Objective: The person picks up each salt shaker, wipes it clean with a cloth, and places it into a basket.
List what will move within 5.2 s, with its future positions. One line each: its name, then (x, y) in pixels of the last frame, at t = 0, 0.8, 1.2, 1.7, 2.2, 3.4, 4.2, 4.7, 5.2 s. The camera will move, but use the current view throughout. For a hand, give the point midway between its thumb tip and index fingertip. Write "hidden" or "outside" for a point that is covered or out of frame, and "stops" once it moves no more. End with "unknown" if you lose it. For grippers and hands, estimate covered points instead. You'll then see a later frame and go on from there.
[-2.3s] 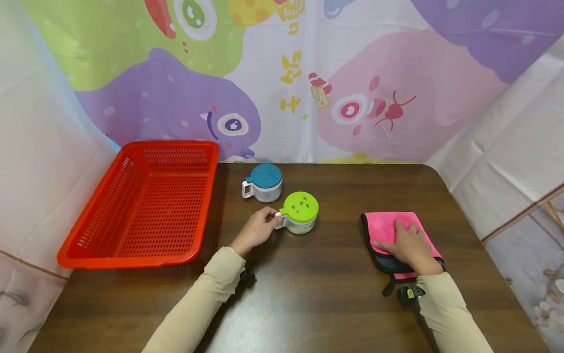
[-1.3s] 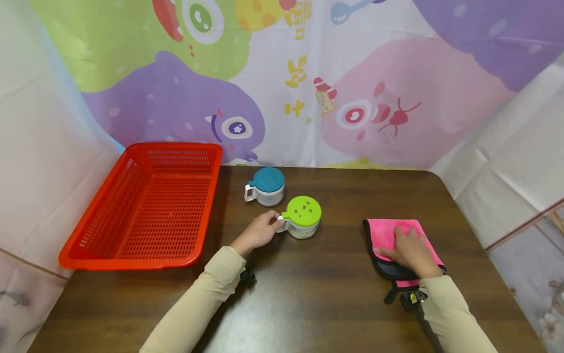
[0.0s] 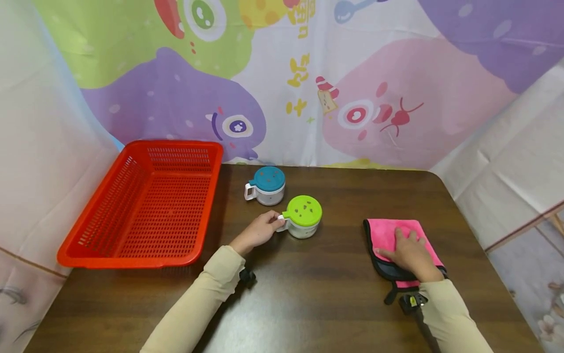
right hand: (380, 238) (384, 242) (385, 242) (386, 235) (385, 238) (392, 241) (391, 233) (387, 232) (386, 233)

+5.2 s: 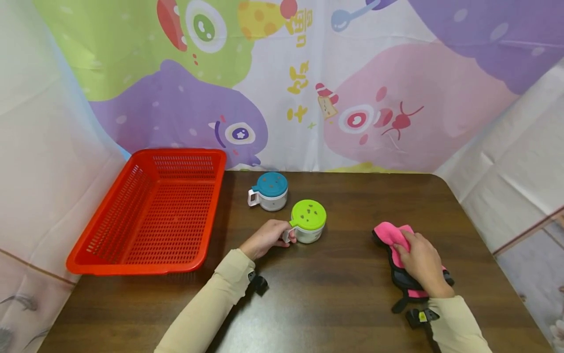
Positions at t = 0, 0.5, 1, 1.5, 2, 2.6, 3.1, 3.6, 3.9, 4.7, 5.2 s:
pink cloth with black trim: (404, 256) (403, 255) (402, 255) (399, 254) (398, 254) (398, 254) (396, 253) (394, 253) stops

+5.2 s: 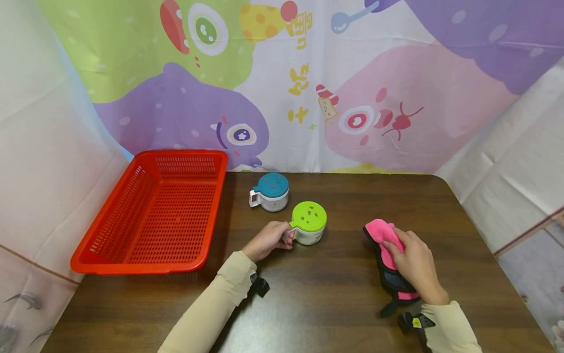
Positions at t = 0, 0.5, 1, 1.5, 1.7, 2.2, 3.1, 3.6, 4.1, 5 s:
salt shaker with green lid: (308, 222) (308, 221) (307, 221) (306, 219) (306, 218) (307, 214) (308, 213) (311, 211) stops
pink cloth with black trim: (391, 255) (390, 254) (387, 254) (386, 250) (385, 251) (383, 250) (379, 249) (377, 248) (373, 249) (363, 250)
left hand: (288, 230) (286, 227) (286, 226) (284, 222) (284, 221) (284, 219) (285, 218) (289, 217) stops
right hand: (381, 233) (380, 233) (376, 232) (376, 229) (375, 229) (374, 227) (369, 225) (368, 224) (364, 225) (353, 227)

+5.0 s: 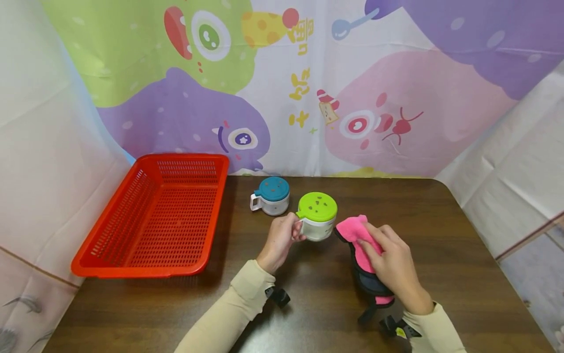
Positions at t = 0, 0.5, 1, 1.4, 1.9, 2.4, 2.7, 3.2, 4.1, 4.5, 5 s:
pink cloth with black trim: (364, 254) (358, 255) (354, 255) (350, 254) (344, 254) (341, 252) (338, 251) (337, 255) (357, 254) (348, 254) (335, 254)
right hand: (355, 231) (348, 232) (342, 234) (338, 234) (330, 233) (326, 232) (323, 232) (319, 242) (345, 231) (335, 232) (322, 232)

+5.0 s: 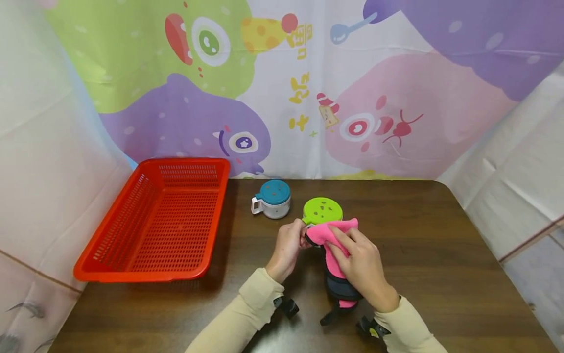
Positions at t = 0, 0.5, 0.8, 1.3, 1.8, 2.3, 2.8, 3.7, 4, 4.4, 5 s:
right hand: (323, 235) (320, 240) (317, 242) (315, 246) (319, 248) (333, 241) (332, 234) (322, 237) (318, 242) (317, 245) (322, 244)

